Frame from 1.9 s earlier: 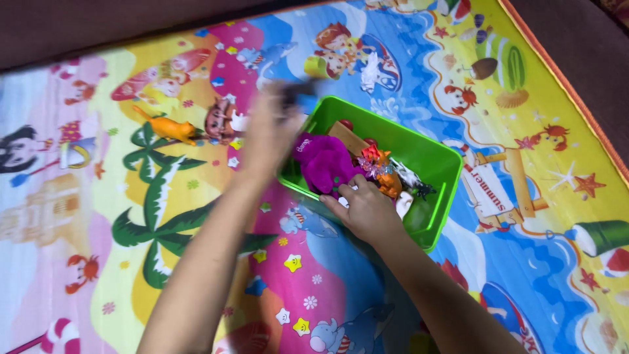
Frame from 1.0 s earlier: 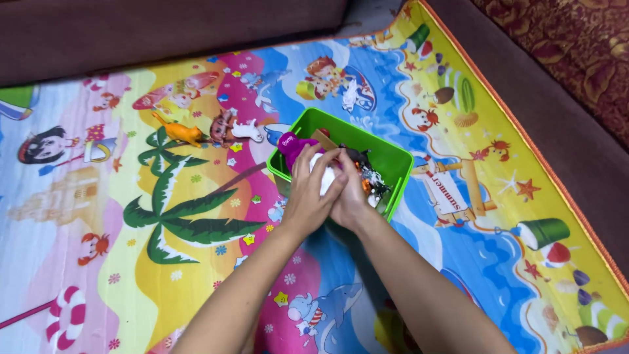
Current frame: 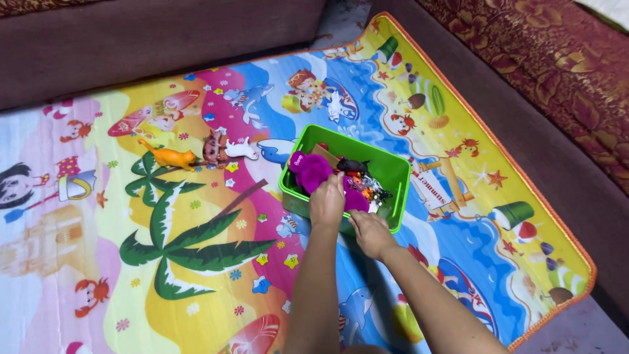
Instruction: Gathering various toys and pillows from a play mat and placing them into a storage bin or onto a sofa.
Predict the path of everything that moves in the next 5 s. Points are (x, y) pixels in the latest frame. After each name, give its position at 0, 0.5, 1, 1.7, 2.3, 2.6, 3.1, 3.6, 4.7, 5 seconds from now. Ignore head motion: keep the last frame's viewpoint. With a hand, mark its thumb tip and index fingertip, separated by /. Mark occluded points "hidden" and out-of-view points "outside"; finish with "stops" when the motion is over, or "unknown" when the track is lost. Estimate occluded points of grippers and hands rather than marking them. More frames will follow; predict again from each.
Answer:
green plastic bin: (348, 180) (339, 177) (345, 175) (339, 182) (346, 150) (351, 146) (371, 141) (377, 153) (351, 153) (353, 160)
white toy animal: (242, 149) (242, 149) (242, 149) (242, 149) (242, 149) (242, 149) (242, 149) (242, 149) (247, 132) (237, 144)
crumpled white paper: (343, 184) (334, 198) (335, 203) (327, 178) (336, 170) (339, 164) (345, 154) hidden (359, 118) (360, 119)
crumpled white paper: (334, 106) (334, 106) (334, 106) (334, 106) (339, 101) (339, 107) (351, 99) (343, 108) hidden hidden
left hand: (342, 173)/(336, 183) (341, 205)/(334, 192) (336, 207)/(332, 193) (331, 170)/(321, 173) (338, 162)/(331, 165) (342, 156)/(333, 159) (349, 146)/(337, 150) (332, 105)/(313, 98) (262, 133)/(254, 127) (256, 152)/(256, 151)
right hand: (350, 219)/(350, 214) (346, 220)/(341, 210) (348, 214)/(345, 206) (339, 141)/(344, 148) (335, 127)/(328, 106) (341, 117)/(340, 107) (357, 95)/(349, 96) (339, 96)/(319, 106) (352, 121)/(351, 112) (355, 121)/(355, 114)

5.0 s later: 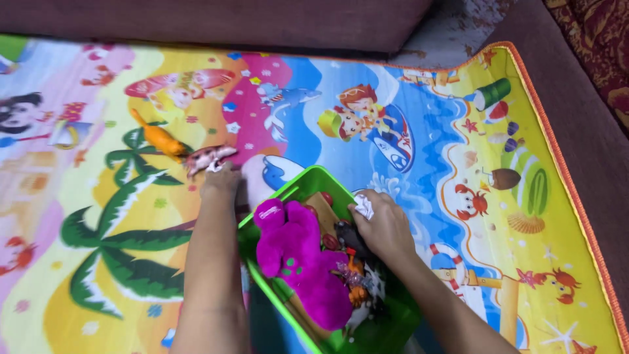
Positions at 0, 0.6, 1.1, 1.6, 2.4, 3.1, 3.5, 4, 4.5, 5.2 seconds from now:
green plastic bin: (326, 264) (323, 234) (317, 231) (314, 228) (311, 227) (308, 220) (311, 238) (307, 246) (312, 244) (285, 236)
white toy animal: (216, 166) (256, 126) (322, 187) stops
pink spotted toy pig: (208, 157) hidden hidden (222, 171) (306, 214) stops
orange toy tiger: (162, 140) (162, 140) (162, 140) (162, 140) (162, 140) (190, 117) (315, 140) (303, 154) (296, 209) outside
crumpled white paper: (363, 206) (358, 171) (338, 182) (335, 182) (334, 180) (333, 176) (348, 179) (326, 144) (321, 166) (259, 172)
left hand: (236, 183)/(241, 179) (225, 150)/(229, 131) (225, 152)/(214, 127) (227, 174)/(206, 169) (209, 146)/(196, 117) (190, 137)/(189, 133) (310, 183)/(309, 169) (288, 223)/(276, 191) (280, 217)/(271, 194) (251, 280)/(240, 255)
right hand: (352, 208)/(359, 195) (342, 174)/(356, 161) (322, 187)/(330, 174) (319, 187)/(329, 177) (321, 181)/(328, 172) (321, 180)/(328, 171) (335, 177)/(340, 172) (312, 155)/(328, 106) (309, 172)/(311, 158) (300, 246)/(326, 195)

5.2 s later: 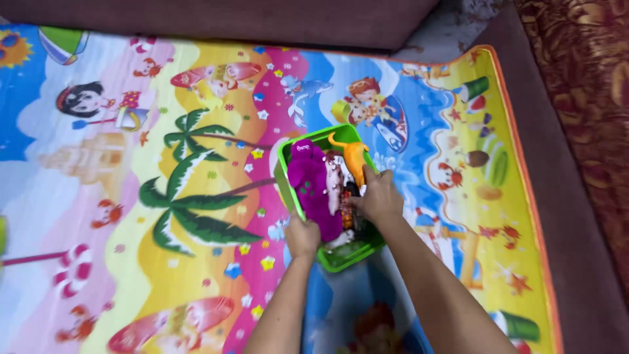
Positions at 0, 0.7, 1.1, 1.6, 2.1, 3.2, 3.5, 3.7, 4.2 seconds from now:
green plastic bin: (331, 197) (143, 305) outside hidden hidden hidden hidden hidden hidden
crumpled white paper: (354, 159) (343, 202) outside hidden hidden hidden hidden hidden hidden
left hand: (308, 224)/(296, 209) outside/(29, 314) outside unknown
right hand: (348, 202)/(365, 170) (364, 240)/(359, 156) unknown

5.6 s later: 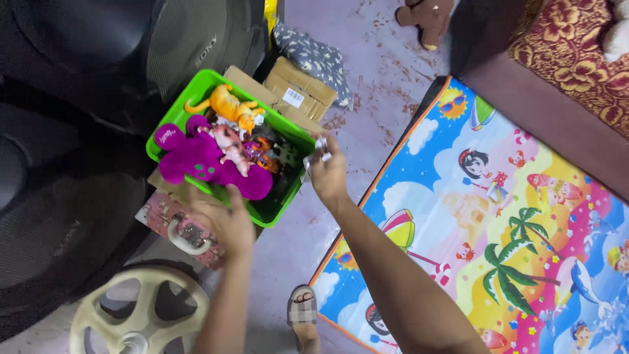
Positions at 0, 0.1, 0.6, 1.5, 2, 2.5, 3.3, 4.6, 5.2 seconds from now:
crumpled white paper: (317, 155) (323, 176) hidden hidden hidden outside (531, 28) (451, 31) outside
gray-blue patterned pillow: (314, 61) (314, 61) (314, 61) (314, 61) (333, 52) (425, 14) outside hidden outside
brown teddy bear: (427, 18) (427, 18) (427, 18) (427, 18) (427, 18) (427, 18) (427, 18) (465, 22) outside
white plush animal: (617, 29) (617, 29) (617, 29) (617, 29) (617, 29) (617, 29) (617, 29) (609, 14) outside
left hand: (241, 189)/(216, 186) (284, 193)/(261, 176) (357, 159)/(351, 159) (335, 57)/(314, 70) (336, 56)/(331, 68) outside (551, 19)/(538, 29) (461, 27)/(455, 30) outside
right hand: (315, 151)/(312, 137) (321, 162)/(317, 153) (357, 146)/(317, 156) (382, 43)/(373, 54) (383, 48)/(375, 56) (450, 25)/(435, 30) outside (589, 29)/outside outside

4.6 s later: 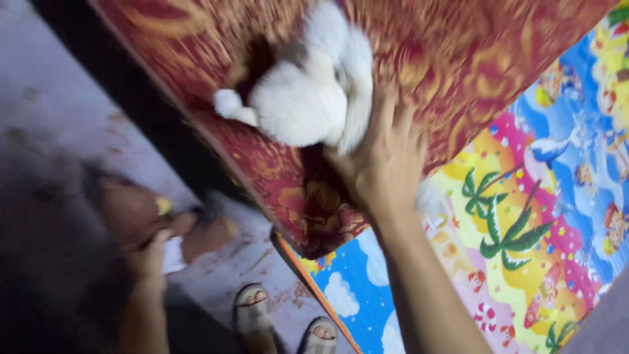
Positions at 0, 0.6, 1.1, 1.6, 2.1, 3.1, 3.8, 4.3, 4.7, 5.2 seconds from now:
crumpled white paper: (173, 255) outside hidden hidden outside outside outside outside outside outside
brown teddy bear: (157, 218) hidden hidden hidden outside outside outside outside outside outside
white plush animal: (314, 93) hidden hidden hidden outside outside outside outside outside outside

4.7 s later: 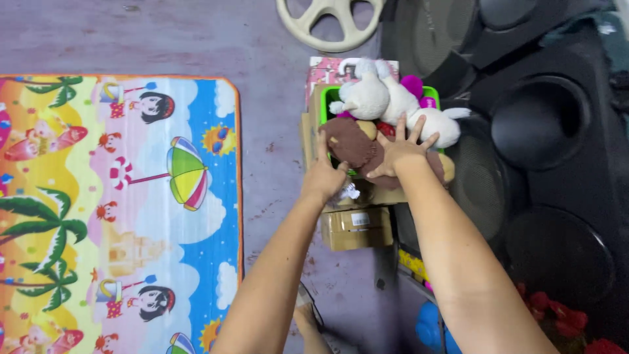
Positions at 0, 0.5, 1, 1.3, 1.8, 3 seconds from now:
crumpled white paper: (349, 192) (342, 213) (159, 287) outside outside outside
brown teddy bear: (378, 155) (407, 133) (389, 173) (389, 173) hidden hidden
left hand: (348, 164)/(318, 127) (331, 182)/(309, 153) (111, 274)/(136, 265) outside outside outside
right hand: (369, 176)/(378, 129) (398, 144)/(400, 141) (187, 259)/(194, 228) outside outside outside

